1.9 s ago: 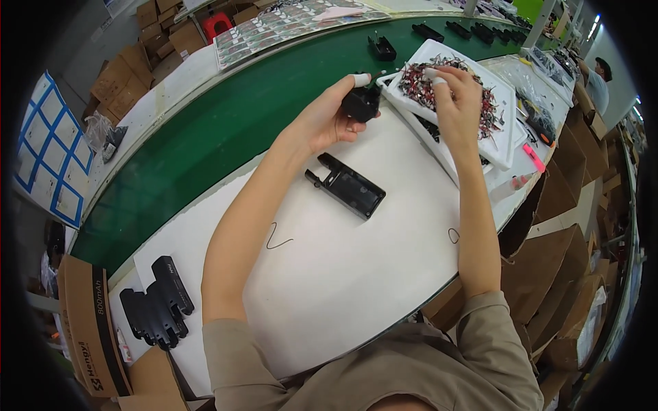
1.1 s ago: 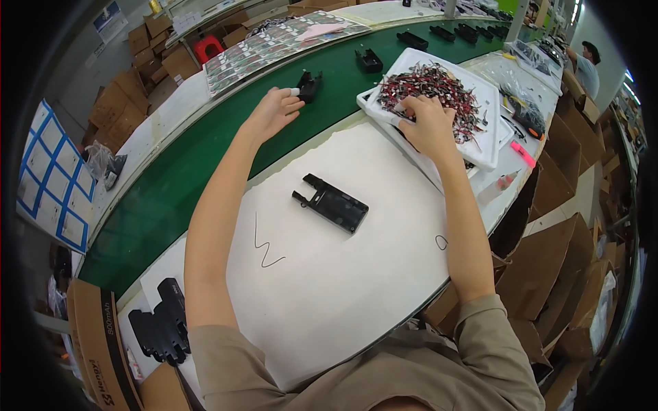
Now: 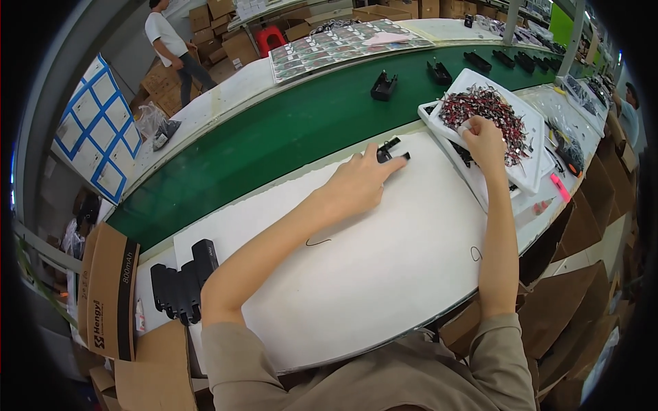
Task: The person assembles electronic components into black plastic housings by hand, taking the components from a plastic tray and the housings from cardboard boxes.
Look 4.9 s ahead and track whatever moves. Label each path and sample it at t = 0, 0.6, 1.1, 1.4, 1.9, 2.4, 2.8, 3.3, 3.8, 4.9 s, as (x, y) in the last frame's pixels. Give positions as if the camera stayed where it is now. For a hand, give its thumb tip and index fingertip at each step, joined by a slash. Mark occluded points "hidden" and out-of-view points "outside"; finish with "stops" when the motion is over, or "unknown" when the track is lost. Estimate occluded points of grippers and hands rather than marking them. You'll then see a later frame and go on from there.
black plastic housing: (387, 155) (386, 140) (381, 144) (381, 149) (392, 158) (395, 167) stops
small component with red wires: hidden hidden (446, 117) (421, 130) (404, 132) (404, 142) stops
left hand: (376, 189)/(399, 165) (384, 125)/(395, 133) (375, 122)/(388, 135) (380, 128)/(390, 136) (394, 153)/(400, 127) (389, 150)/(412, 151) (396, 148)/(414, 157) (399, 145)/(413, 161) (396, 144)/(413, 159) (390, 140)/(409, 158)
right hand: (463, 130)/(469, 127) (468, 133)/(472, 129) (450, 126)/(453, 117) (423, 138)/(426, 126) (414, 139)/(410, 121) (418, 143)/(417, 114) (417, 150)/(420, 110) (413, 151)/(425, 109) (410, 155)/(416, 113) (415, 146)/(422, 112)

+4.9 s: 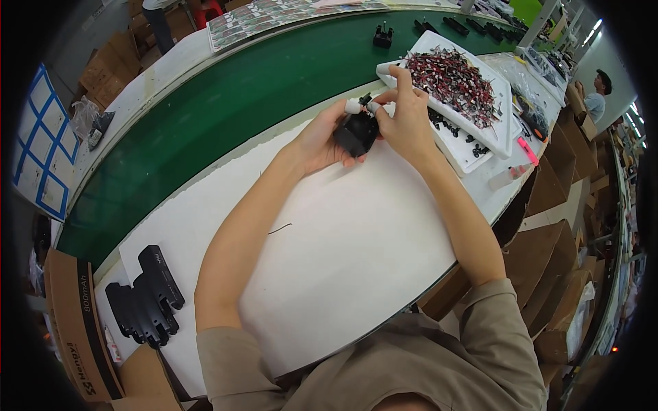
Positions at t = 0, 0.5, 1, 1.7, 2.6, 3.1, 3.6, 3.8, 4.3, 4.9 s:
black plastic housing: (357, 130) (358, 129) (330, 69) (377, 36) stops
cardboard box of housings: hidden (491, 227) (491, 227) (491, 227) (490, 232) (492, 234) (501, 250) (511, 242) stops
left hand: (350, 101)/(373, 120) (351, 102)/(373, 122) (330, 55)/(335, 67) (358, 96)/(354, 77) (358, 109)/(365, 100) (357, 108)/(367, 104) (355, 104)/(364, 99) (349, 105)/(358, 100) (351, 116)/(364, 110) (344, 106)/(359, 101)
right hand: (378, 107)/(387, 70) (373, 105)/(388, 71) (408, 79)/(429, 57) (368, 121)/(382, 96) (470, 247)/(471, 239) (462, 279)/(463, 274) (447, 328)/(449, 323) (441, 293)/(441, 293) (416, 260)/(430, 239) (420, 256)/(429, 239)

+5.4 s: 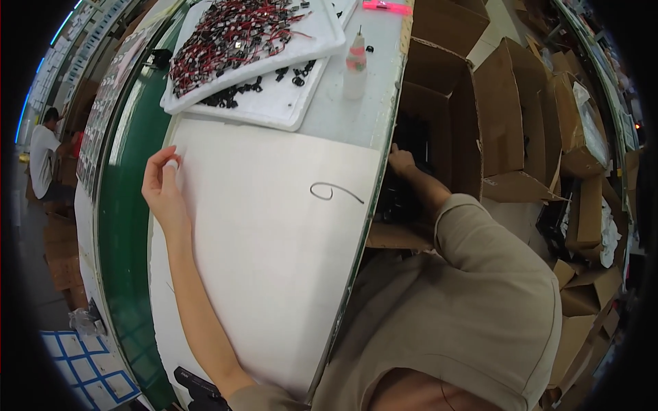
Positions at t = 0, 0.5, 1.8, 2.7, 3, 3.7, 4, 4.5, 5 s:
black plastic housing: hidden hidden (145, 235) (181, 196) (183, 198) (177, 199) stops
black plastic housing: hidden hidden (180, 292) (202, 293) stops
left hand: (170, 166)/(174, 149) (170, 151)/(175, 138) (142, 224)/(144, 213) (193, 211)/(162, 193) (197, 215)/(160, 192) (193, 212)/(157, 191) (191, 210)/(156, 190) stops
right hand: (392, 158)/(391, 158) (393, 158)/(391, 152) (172, 266)/(154, 253) (381, 166)/(353, 146) (393, 173)/(368, 150) (401, 213)/(385, 184) (399, 213)/(386, 186) (396, 209)/(384, 185) (389, 195)/(380, 176)

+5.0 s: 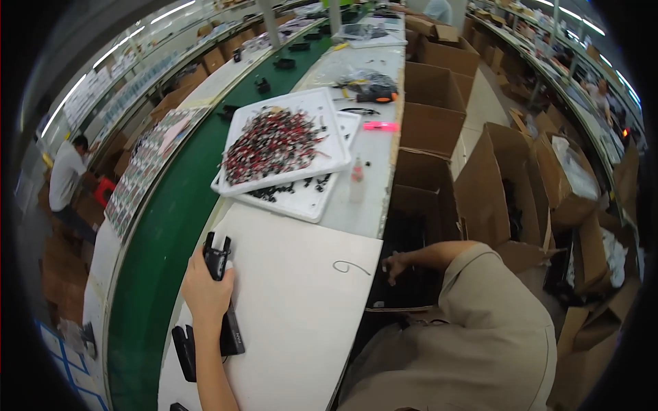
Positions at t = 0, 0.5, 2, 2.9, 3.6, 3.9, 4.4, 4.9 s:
black plastic housing: (216, 258) (216, 253) (165, 260) (174, 267) (166, 269) (139, 265) (167, 282) (194, 282)
black plastic housing: hidden hidden (180, 313) (197, 350) stops
small component with red wires: hidden hidden hidden hidden (265, 158) (260, 229) (218, 234) (180, 243)
left hand: (227, 270)/(203, 248) (224, 264)/(203, 244) (173, 264)/(165, 260) (171, 258)/(177, 263) (164, 269)/(169, 250) (144, 260)/(142, 244) (174, 272)/(170, 254) (180, 279)/(186, 246)
right hand: (394, 285)/(386, 270) (396, 257)/(387, 237) (192, 303)/(186, 279) (291, 146)/(280, 140) (266, 159)/(270, 154) (267, 221)/(263, 220) (226, 231)/(221, 230) (185, 244)/(182, 230)

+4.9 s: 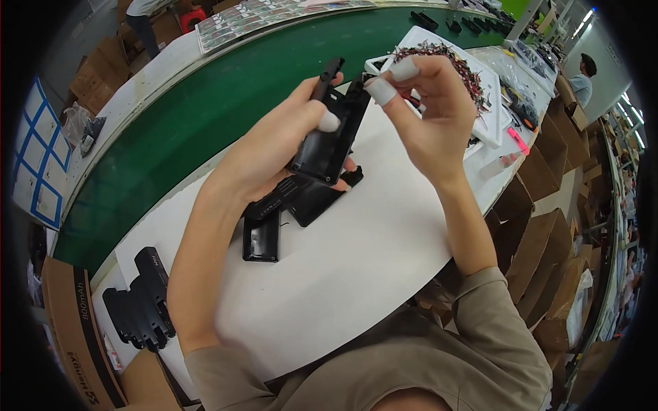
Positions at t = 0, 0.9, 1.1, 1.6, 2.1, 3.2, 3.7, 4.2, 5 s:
black plastic housing: (331, 128) (337, 146) (337, 145) (341, 155) (338, 141) (347, 144) (356, 121) (286, 61) (334, 41)
black plastic housing: (292, 112) (292, 112) (292, 112) (292, 112) (292, 112) (292, 112) (292, 112) (292, 112) (316, 77)
small component with red wires: (370, 79) (375, 113) (374, 114) (372, 124) (348, 105) (371, 111) (362, 88) hidden hidden
small component with red wires: hidden hidden hidden hidden hidden hidden hidden (432, 79) (394, 61)
left hand: (336, 112)/(342, 88) (342, 113)/(355, 106) (341, 111)/(353, 108) (349, 111)/(348, 151) (328, 103)/(349, 141) (330, 100)/(358, 150) (337, 78)/(358, 121) (283, 51)/(281, 63) (308, 109)/(295, 90)
right hand: (378, 84)/(387, 69) (365, 115)/(389, 81) (363, 116)/(388, 81) (361, 124)/(380, 88) (356, 115)/(369, 81) (365, 115)/(383, 70) (381, 91)/(397, 55) (437, 84)/(437, 77) (399, 59)/(395, 61)

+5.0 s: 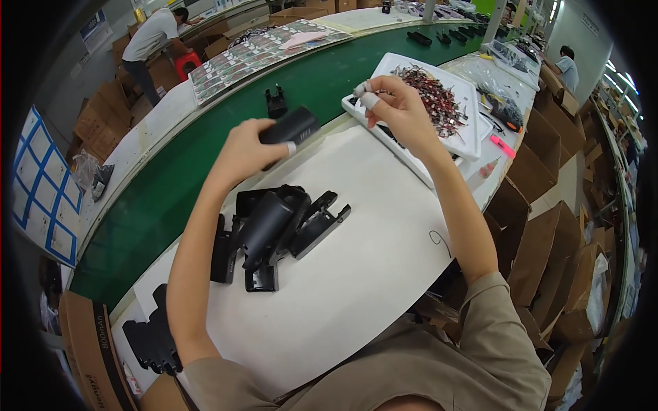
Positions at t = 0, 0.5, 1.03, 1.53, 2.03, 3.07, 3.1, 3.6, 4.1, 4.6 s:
black plastic housing: (288, 130) (281, 146) (290, 150) (306, 167) (312, 176) (320, 179) (317, 179) (281, 107) (288, 94) (288, 94)
black plastic housing: (267, 224) (267, 224) (267, 224) (267, 224) (267, 224) (267, 224) (267, 224) (267, 224) (267, 224) (344, 156)
small component with red wires: (360, 99) (346, 120) (335, 140) (335, 135) (350, 145) (346, 144) (345, 144) hidden hidden hidden
left hand: (291, 154)/(280, 137) (279, 136)/(305, 142) (317, 175)/(305, 121) (290, 144)/(307, 129) (304, 150)/(331, 150) (303, 145)/(339, 169) (303, 143)/(339, 166) (277, 102)/(278, 109) (330, 201)/(312, 170) (359, 184)/(337, 162)
right hand: (363, 96)/(362, 98) (356, 121)/(357, 109) (345, 139)/(337, 127) (345, 138)/(346, 127) (342, 152)/(344, 139) (340, 153)/(351, 134) (342, 154)/(352, 133) (398, 127)/(400, 104) (430, 117)/(421, 108) (425, 106)/(417, 99)

